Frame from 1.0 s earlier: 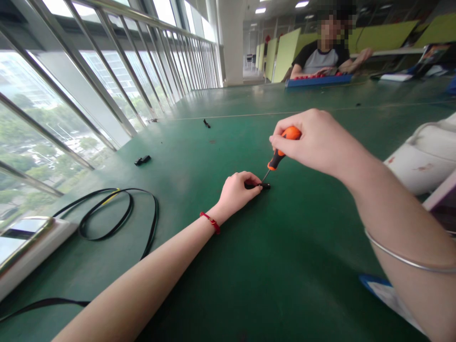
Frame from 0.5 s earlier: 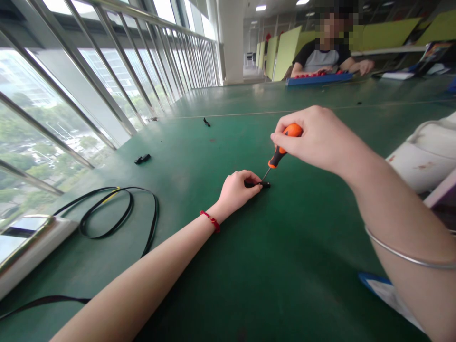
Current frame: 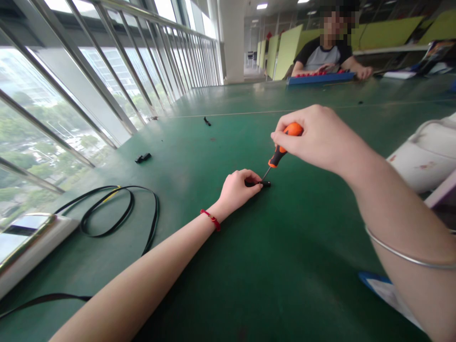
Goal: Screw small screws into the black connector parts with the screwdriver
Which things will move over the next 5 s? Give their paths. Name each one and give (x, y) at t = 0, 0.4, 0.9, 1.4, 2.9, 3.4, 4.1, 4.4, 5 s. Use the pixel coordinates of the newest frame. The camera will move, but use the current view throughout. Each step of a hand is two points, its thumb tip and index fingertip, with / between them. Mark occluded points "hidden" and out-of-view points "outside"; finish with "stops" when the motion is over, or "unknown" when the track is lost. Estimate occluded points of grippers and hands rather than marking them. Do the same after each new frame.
orange and black screwdriver: (279, 152) (278, 152) (278, 153) (279, 152) (273, 151) (302, 206) (302, 216) (302, 214) (307, 214)
right hand: (276, 138)/(281, 149) (275, 139)/(280, 149) (276, 138)/(280, 149) (277, 138)/(281, 149) (267, 153)/(270, 140) (294, 204)/(301, 191) (295, 220)/(300, 199) (297, 218)/(297, 211) (296, 217)/(297, 203)

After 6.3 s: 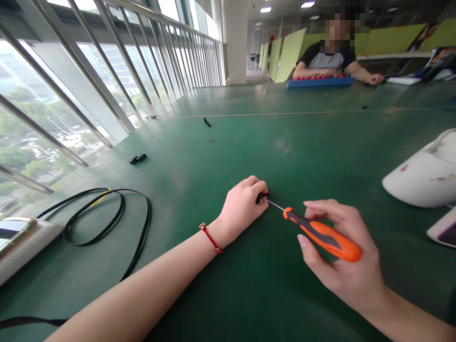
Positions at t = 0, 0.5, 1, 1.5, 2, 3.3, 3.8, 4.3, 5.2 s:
orange and black screwdriver: (310, 227) (319, 223) (320, 222) (320, 221) (320, 210) (319, 211) (316, 224) (325, 215) (332, 227)
right hand: (299, 235)/(300, 213) (310, 221)/(305, 219) (309, 218)/(308, 217) (307, 218)/(312, 209) (309, 220)/(329, 195) (310, 221)/(323, 195) (303, 223)/(308, 204) (310, 215)/(307, 209) (315, 223)/(317, 223)

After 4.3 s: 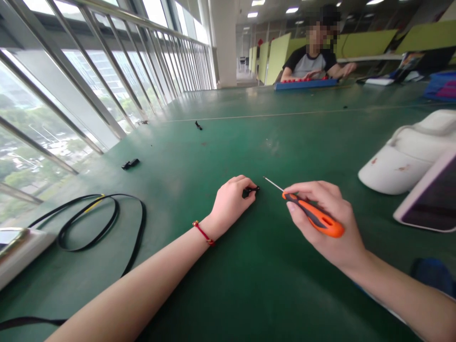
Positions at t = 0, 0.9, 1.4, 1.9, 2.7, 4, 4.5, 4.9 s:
orange and black screwdriver: (303, 204) (310, 215) (304, 206) (304, 201) (299, 201) (294, 202) stops
small black connector part: (249, 191) (253, 192) (250, 189) (253, 196) hidden (135, 178) stops
left hand: (252, 192)/(256, 191) (255, 194)/(260, 193) (255, 189)/(260, 188) (258, 198)/(261, 198) (141, 172)/(134, 170) (134, 175)/(128, 174) (138, 177)/(131, 178) (138, 177)/(131, 176)
right hand: (290, 205)/(287, 200) (296, 213)/(297, 212) (294, 206)/(293, 204) (293, 200)/(291, 197) (289, 202)/(287, 200) (286, 206)/(283, 202) stops

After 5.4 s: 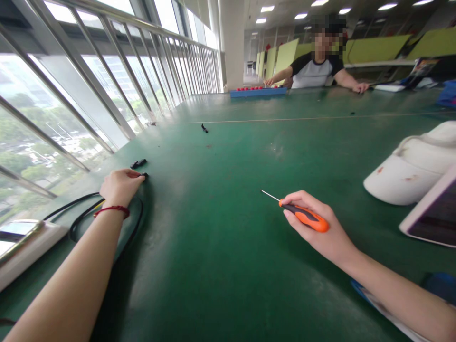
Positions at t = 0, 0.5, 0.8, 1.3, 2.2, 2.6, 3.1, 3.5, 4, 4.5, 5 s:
orange and black screwdriver: (294, 209) (296, 207) (289, 204) (285, 211) (316, 228) (315, 227) (314, 221) (311, 223) (310, 213) (310, 224) (308, 222)
small black connector part: (143, 176) (218, 177) (263, 215) (264, 211) (253, 199) stops
left hand: (149, 179)/(141, 176) (222, 180)/(223, 177) (274, 218)/(279, 216) (267, 216)/(271, 212) (257, 203)/(255, 200) (258, 203)/(255, 201) (257, 203)/(255, 201) stops
right hand: (287, 214)/(283, 209) (287, 211)/(283, 208) (278, 217)/(277, 206) (276, 222)/(274, 214) (307, 224)/(303, 225) (307, 223)/(304, 226) (303, 215)/(307, 212) (302, 216)/(308, 210) (303, 220)/(318, 201) (301, 220)/(309, 200) (299, 217)/(297, 210)

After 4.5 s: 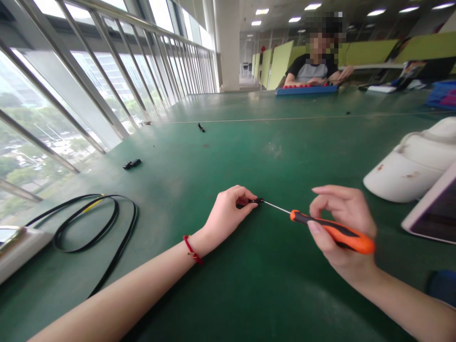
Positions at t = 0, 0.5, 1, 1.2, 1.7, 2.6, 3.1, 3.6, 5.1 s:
orange and black screwdriver: (316, 224) (313, 223) (311, 211) (312, 222) (312, 221) (312, 221) (312, 220) (308, 209) (304, 223)
right hand: (306, 220)/(314, 199) (303, 218)/(301, 210) (305, 217)/(312, 199) (302, 217)/(302, 212) (304, 216)/(299, 219) (304, 215)/(308, 202) (305, 215)/(309, 202) (305, 219)/(313, 198) (298, 223)/(307, 195)

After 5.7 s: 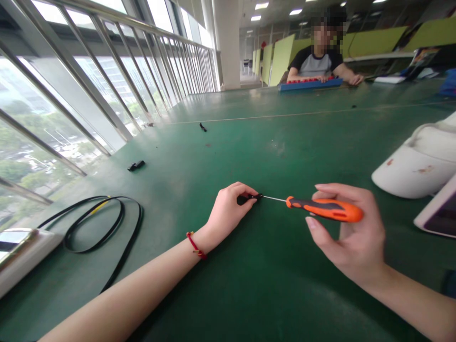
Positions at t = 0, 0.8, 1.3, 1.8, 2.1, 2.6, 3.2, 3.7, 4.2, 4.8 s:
orange and black screwdriver: (310, 206) (311, 220) (310, 209) (311, 217) (311, 220) (310, 208) (310, 208) (310, 220) (311, 211) (308, 209)
right hand: (308, 218)/(315, 193) (304, 221)/(305, 203) (307, 217)/(310, 200) (303, 216)/(303, 204) (303, 218)/(304, 203) (306, 216)/(309, 198) (307, 216)/(310, 200) (304, 219)/(304, 205) (305, 217)/(310, 195) (306, 220)/(312, 197)

